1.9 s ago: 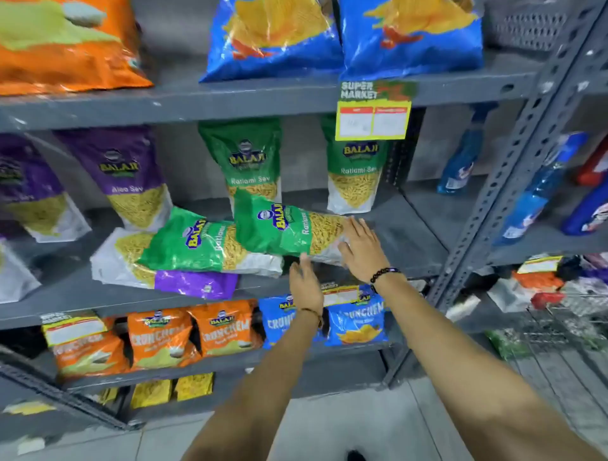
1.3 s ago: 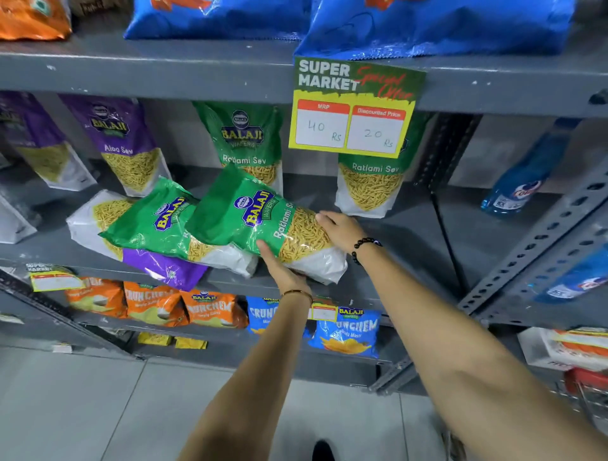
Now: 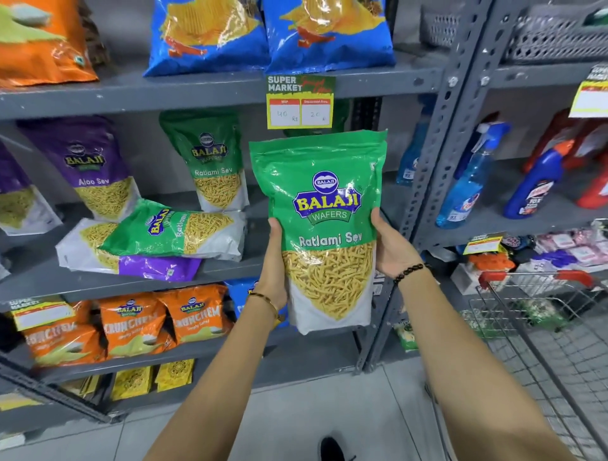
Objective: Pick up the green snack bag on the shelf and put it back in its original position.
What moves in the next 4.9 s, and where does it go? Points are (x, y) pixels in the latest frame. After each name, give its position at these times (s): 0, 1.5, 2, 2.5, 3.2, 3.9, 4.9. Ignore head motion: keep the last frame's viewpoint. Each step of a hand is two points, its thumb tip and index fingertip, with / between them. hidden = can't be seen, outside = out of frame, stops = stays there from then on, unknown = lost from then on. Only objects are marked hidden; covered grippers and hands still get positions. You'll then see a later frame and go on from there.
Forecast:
green Balaji Ratlami Sev bag: (325, 230) (333, 182) stops
green Balaji Ratlami Sev bag: (176, 233) (176, 233) (174, 229) (181, 232) (192, 221) (178, 213) (228, 186)
left hand: (277, 219)/(306, 221) (257, 239)/(267, 244) (181, 244)/(198, 256) (173, 244)/(198, 243) (163, 232)/(190, 234) (141, 219)/(169, 220) (188, 203)/(193, 201)
right hand: (369, 209)/(347, 208) (328, 226)/(329, 224) (220, 208)/(222, 207) (197, 214)/(211, 216) (230, 218)/(229, 218) (235, 226)/(228, 221) (262, 203)/(266, 199)

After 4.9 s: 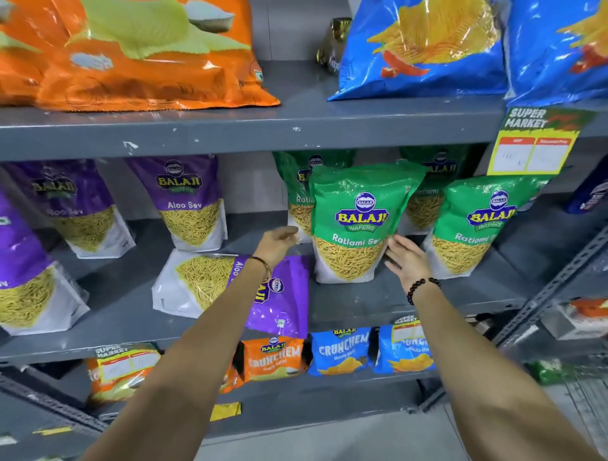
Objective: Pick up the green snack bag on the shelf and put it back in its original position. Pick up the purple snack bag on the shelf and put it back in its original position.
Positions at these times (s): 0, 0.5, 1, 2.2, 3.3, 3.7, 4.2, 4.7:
purple Balaji Aloo Sev bag: (231, 288) (225, 295) (210, 302) (97, 303) (174, 244) (163, 250) stops
left hand: (297, 237)/(296, 232) (208, 252)/(197, 256) (199, 282)/(191, 277) (112, 341)/(139, 322) (172, 310)/(159, 289) (164, 313)/(155, 297) (164, 313)/(156, 298) (133, 319)/(101, 303)
right hand: (387, 243)/(388, 237) (335, 309)/(332, 306) (258, 311)/(252, 321) (196, 285)/(200, 263) (207, 310)/(217, 277) (201, 312)/(216, 283) (197, 311)/(212, 286) (202, 316)/(214, 287)

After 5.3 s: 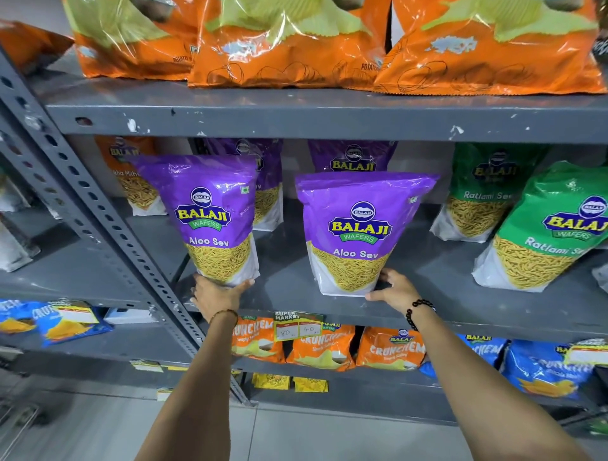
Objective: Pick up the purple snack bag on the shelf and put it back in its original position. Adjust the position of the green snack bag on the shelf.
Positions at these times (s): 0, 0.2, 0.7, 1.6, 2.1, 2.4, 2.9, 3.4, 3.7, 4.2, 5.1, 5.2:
green Balaji Ratlami Sev bag: (553, 228) (553, 228) (553, 228) (553, 228) (553, 228) (543, 225) (539, 236) stops
purple Balaji Aloo Sev bag: (357, 233) (357, 234) (358, 233) (331, 235) stops
left hand: (255, 280)/(208, 275) (255, 279)/(209, 276) (255, 280)/(210, 276) (396, 325)/(367, 302) (499, 289)/(461, 265) (499, 284)/(468, 263) (479, 294)/(457, 278) (482, 296)/(460, 279) (484, 297)/(459, 278) (486, 298)/(461, 279) (479, 300)/(452, 279) (472, 304)/(439, 277)
right hand: (364, 300)/(368, 276) (363, 298)/(368, 275) (363, 299)/(369, 275) (488, 322)/(518, 312) (544, 285)/(566, 263) (528, 284)/(526, 268) (524, 295)/(523, 278) (523, 297)/(521, 284) (521, 298)/(521, 284) (522, 299)/(522, 285) (523, 303)/(522, 287) (525, 309)/(529, 284)

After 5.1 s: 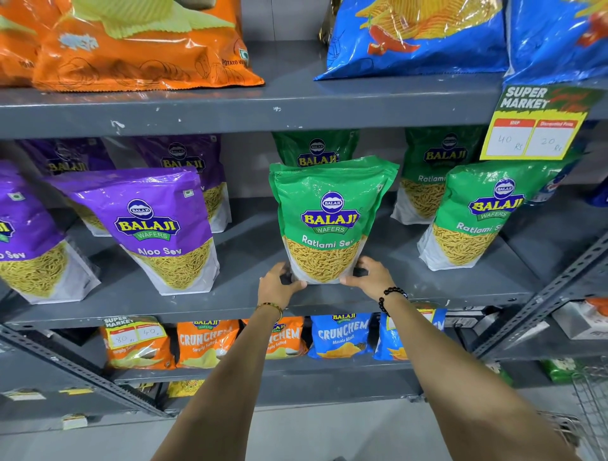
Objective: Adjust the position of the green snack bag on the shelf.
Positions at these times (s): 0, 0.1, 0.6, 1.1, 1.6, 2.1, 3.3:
left hand: (305, 282)/(290, 266) (301, 287)/(280, 265) (358, 311)/(345, 292) (433, 276)/(402, 250) (436, 274)/(412, 254) (436, 269)/(415, 255) (438, 269)/(415, 255)
right hand: (340, 281)/(348, 266) (345, 286)/(357, 263) (409, 294)/(420, 274) (464, 271)/(487, 247) (461, 270)/(466, 245) (463, 271)/(467, 244) (467, 273)/(470, 249)

